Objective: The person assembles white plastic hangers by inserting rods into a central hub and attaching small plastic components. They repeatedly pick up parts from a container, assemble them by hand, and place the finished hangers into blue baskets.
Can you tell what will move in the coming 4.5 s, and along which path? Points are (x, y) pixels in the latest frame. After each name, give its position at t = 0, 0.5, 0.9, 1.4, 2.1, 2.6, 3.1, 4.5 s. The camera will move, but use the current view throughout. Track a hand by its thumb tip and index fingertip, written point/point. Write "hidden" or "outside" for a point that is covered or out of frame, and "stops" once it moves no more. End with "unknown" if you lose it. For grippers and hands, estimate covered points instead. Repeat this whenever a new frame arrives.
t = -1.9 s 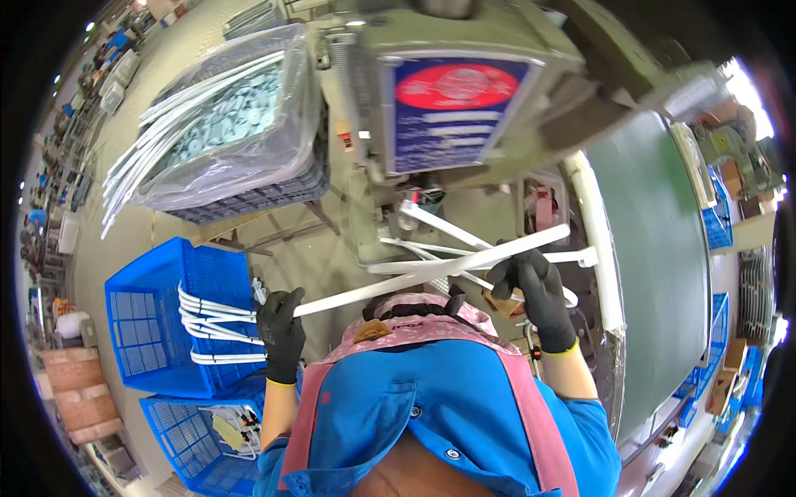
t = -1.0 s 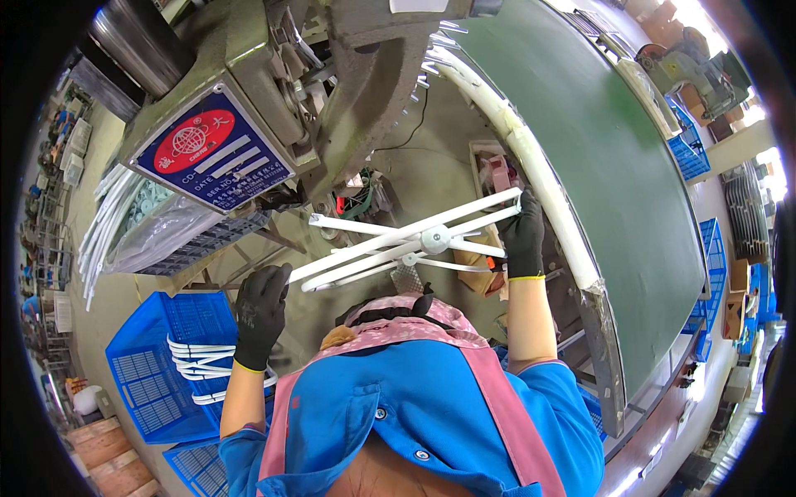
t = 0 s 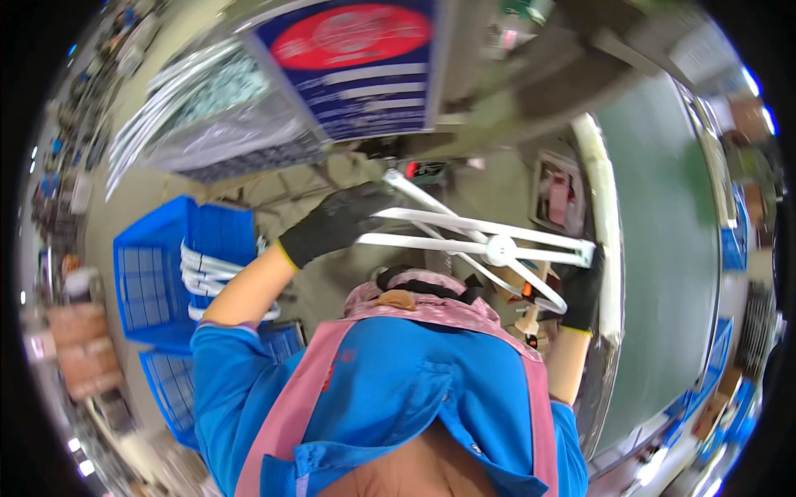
white folding hanger frame with round hubs: (485, 246) (444, 235) (450, 225) (453, 239) (445, 236) (442, 234) (442, 237) (688, 180)
left hand: (379, 228)/(394, 201) (387, 220)/(399, 195) (398, 187)/(406, 160) (401, 179)/(409, 153) (390, 181)/(401, 152) (399, 169)/(411, 151) (398, 172)/(414, 146) (591, 235)/(602, 201)
right hand: (594, 249)/(586, 241) (451, 225)/(444, 205) (453, 202)/(446, 179) (448, 203)/(440, 184) (463, 280)/(481, 221) (489, 281)/(491, 238) (494, 288)/(492, 241) (746, 248)/(752, 232)

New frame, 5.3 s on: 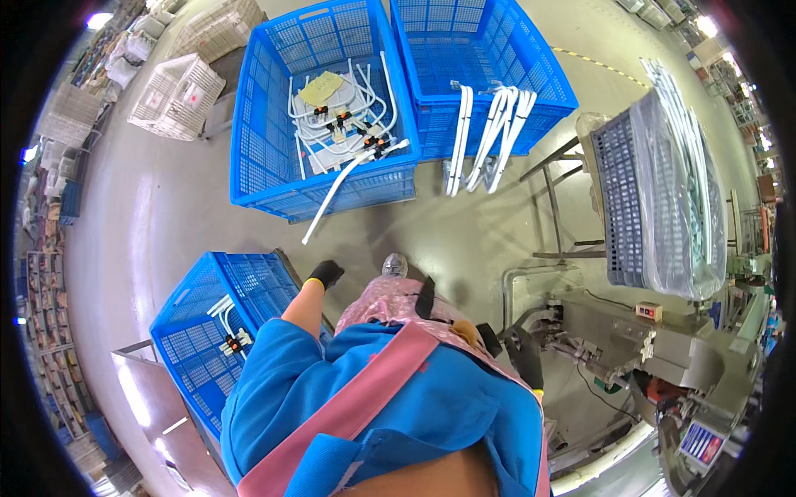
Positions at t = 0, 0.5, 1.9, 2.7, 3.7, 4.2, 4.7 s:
white U-shaped tube with black clip: (363, 155) (370, 150) (244, 200) (317, 162) stops
bunch of white U-shaped tubes with clips: (338, 124) (338, 124) (338, 124) (348, 125) (357, 160) (352, 157) (356, 162)
left hand: (340, 273)/(335, 277) (375, 160)/(373, 163) (242, 199)/(226, 193) (360, 112)/(348, 98) (371, 153)/(369, 154) (376, 162)/(376, 162) (380, 163)/(382, 145)
right hand: (505, 341)/(511, 328) (510, 277)/(515, 265) (407, 78)/(412, 59) (405, 65)/(411, 47) (410, 71)/(417, 51) (374, 129)/(393, 126) (403, 165)/(404, 166)

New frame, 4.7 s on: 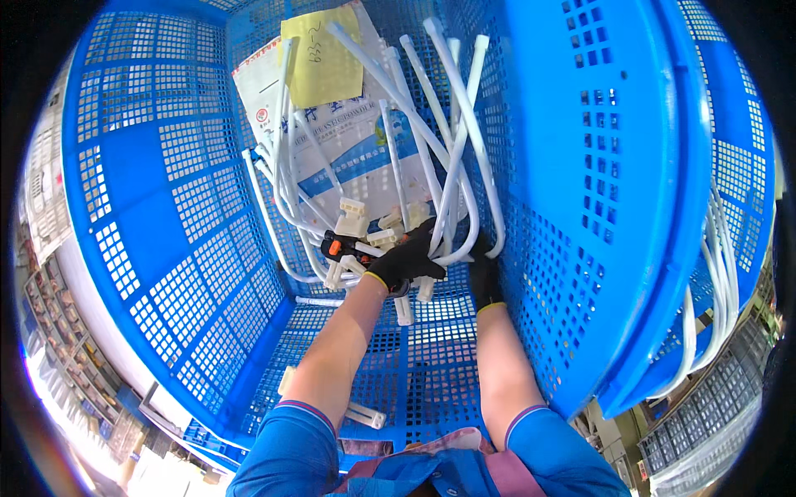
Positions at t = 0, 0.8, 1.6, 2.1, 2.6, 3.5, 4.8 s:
bunch of white U-shaped tubes with clips: (386, 224) (208, 409) hidden outside outside (421, 437) (408, 444)
white U-shaped tube with black clip: hidden (410, 210) (410, 210) (410, 210) (410, 210) (410, 210) (433, 238)
left hand: (442, 276)/(445, 217) (222, 424)/(190, 350) unknown
right hand: (475, 239)/(474, 227) outside unknown

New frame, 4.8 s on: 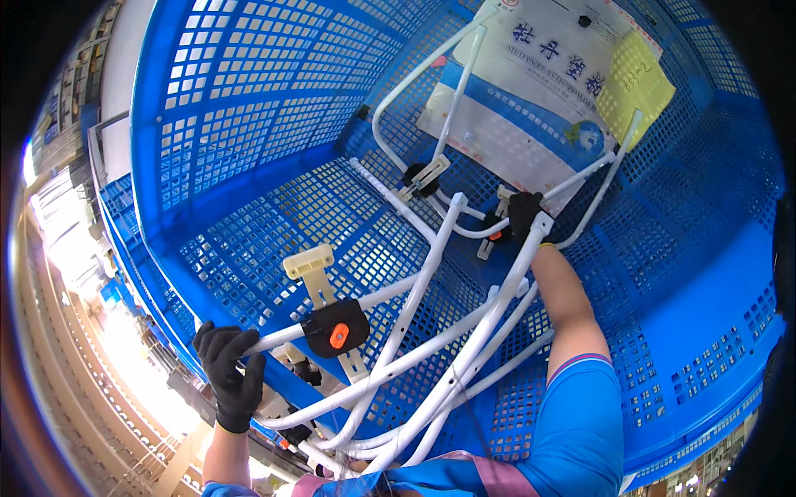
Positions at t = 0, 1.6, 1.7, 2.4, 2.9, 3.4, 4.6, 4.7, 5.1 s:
white U-shaped tube with black clip: (500, 227) hidden hidden hidden (156, 428) (198, 425) outside outside outside
white U-shaped tube with black clip: (420, 180) (132, 24) hidden hidden (181, 427) (264, 309) (420, 456) stops
white bent tube with end brackets: hidden hidden hidden hidden hidden hidden (606, 439) (606, 439) (567, 455)
left hand: (258, 357)/(252, 337) (283, 344)/(272, 337) (283, 346)/(267, 329) unknown

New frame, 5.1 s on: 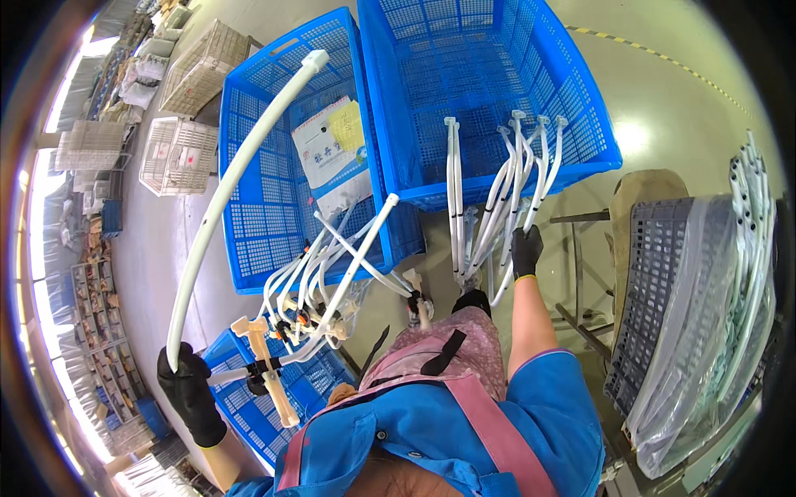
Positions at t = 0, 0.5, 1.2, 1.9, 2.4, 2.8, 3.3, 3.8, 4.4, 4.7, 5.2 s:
white U-shaped tube with black clip: (261, 368) (234, 374) outside (516, 494) (552, 457) (555, 453) (555, 460) (551, 489) outside outside (555, 496)
white bent tube with end brackets: (529, 224) (560, 366) outside outside (549, 485) (564, 471) (567, 477) outside outside outside outside
round pale plastic hub disc: hidden hidden hidden hidden hidden hidden hidden (690, 449) outside outside outside
left hand: (182, 357)/(188, 354) (192, 339)/(192, 333) outside outside (682, 350)/(689, 339) (704, 354)/(705, 342) (700, 342)/(699, 341) (686, 446)/(694, 437) outside outside/(577, 492) (550, 487)/(559, 476)
right hand: (515, 228)/(520, 233) (560, 364)/(554, 369) outside outside outside outside outside outside outside outside outside

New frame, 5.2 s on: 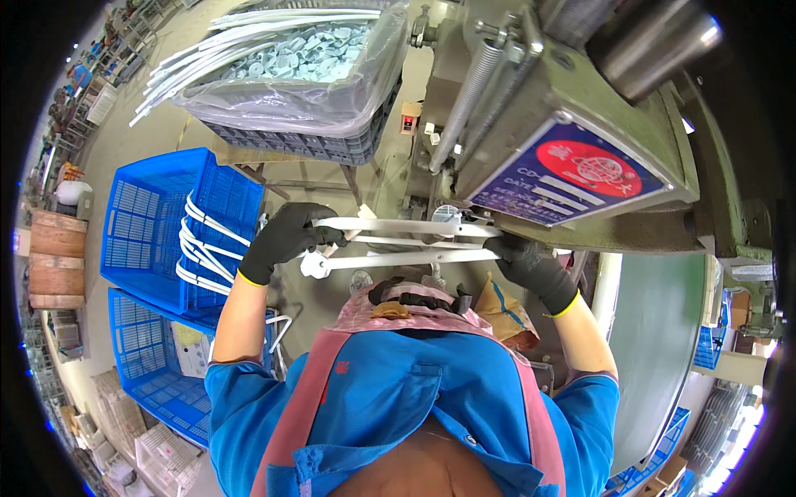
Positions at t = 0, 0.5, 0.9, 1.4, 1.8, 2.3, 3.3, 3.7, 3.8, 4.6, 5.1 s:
white U-shaped tube with black clip: (398, 227) (382, 211) (383, 218) (386, 221) (376, 217) (380, 219) (384, 216) (384, 216) (385, 216) (384, 211) (366, 218)
white bent tube with end brackets: (417, 257) (402, 248) (401, 259) (406, 258) (415, 241) (417, 220) (426, 201) (441, 201) (448, 203) (435, 204) (455, 233)
left hand: (336, 239)/(336, 227) (334, 221)/(335, 213) (330, 228)/(332, 222) (335, 232)/(338, 224) (333, 220)/(339, 213) (334, 225)/(343, 213) (337, 222)/(344, 211) (337, 223)/(344, 210) (336, 222)/(344, 209) (408, 343)/(415, 321) (469, 238)/(448, 192)
right hand: (496, 251)/(486, 245) (496, 230)/(489, 216) (489, 236)/(490, 223) (488, 247)/(480, 240) (503, 272)/(502, 256) (496, 266)/(495, 240) (496, 247)/(497, 224) (490, 274)/(487, 242) (480, 287)/(480, 250) (471, 273)/(472, 238) (469, 271)/(471, 235)

